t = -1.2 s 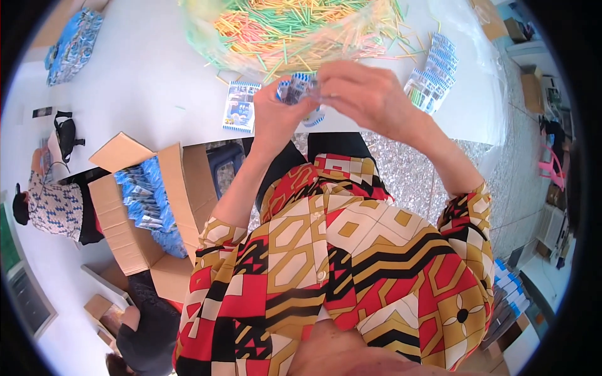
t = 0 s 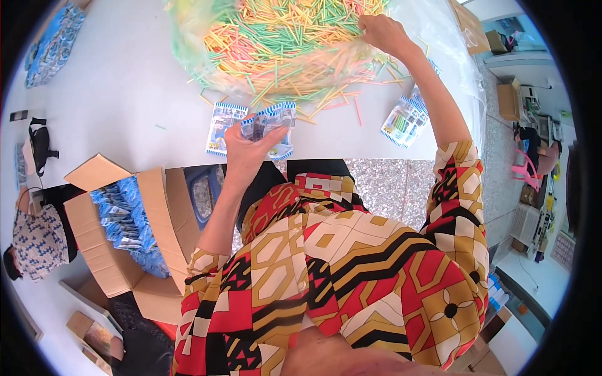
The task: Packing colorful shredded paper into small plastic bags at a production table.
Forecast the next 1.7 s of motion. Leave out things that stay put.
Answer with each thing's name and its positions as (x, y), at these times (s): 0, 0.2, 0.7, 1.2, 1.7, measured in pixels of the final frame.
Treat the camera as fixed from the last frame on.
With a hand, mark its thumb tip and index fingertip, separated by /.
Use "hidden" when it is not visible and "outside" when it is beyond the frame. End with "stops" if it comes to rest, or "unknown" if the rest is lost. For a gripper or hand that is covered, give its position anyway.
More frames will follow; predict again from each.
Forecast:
small blue-and-white printed plastic bag: (269, 122) (274, 121) (279, 119) (278, 115) (277, 111)
small bunch of colorful paper sticks: hidden hidden (345, 26) (327, 25) (332, 16)
left hand: (282, 130)/(276, 123) (289, 129)/(283, 122) (293, 128)/(287, 120) (295, 124)/(289, 113) (293, 120)/(287, 111)
right hand: (365, 34)/(366, 29) (360, 32)/(360, 26) (342, 36)/(345, 28) (333, 28)/(334, 25) (328, 21)/(332, 21)

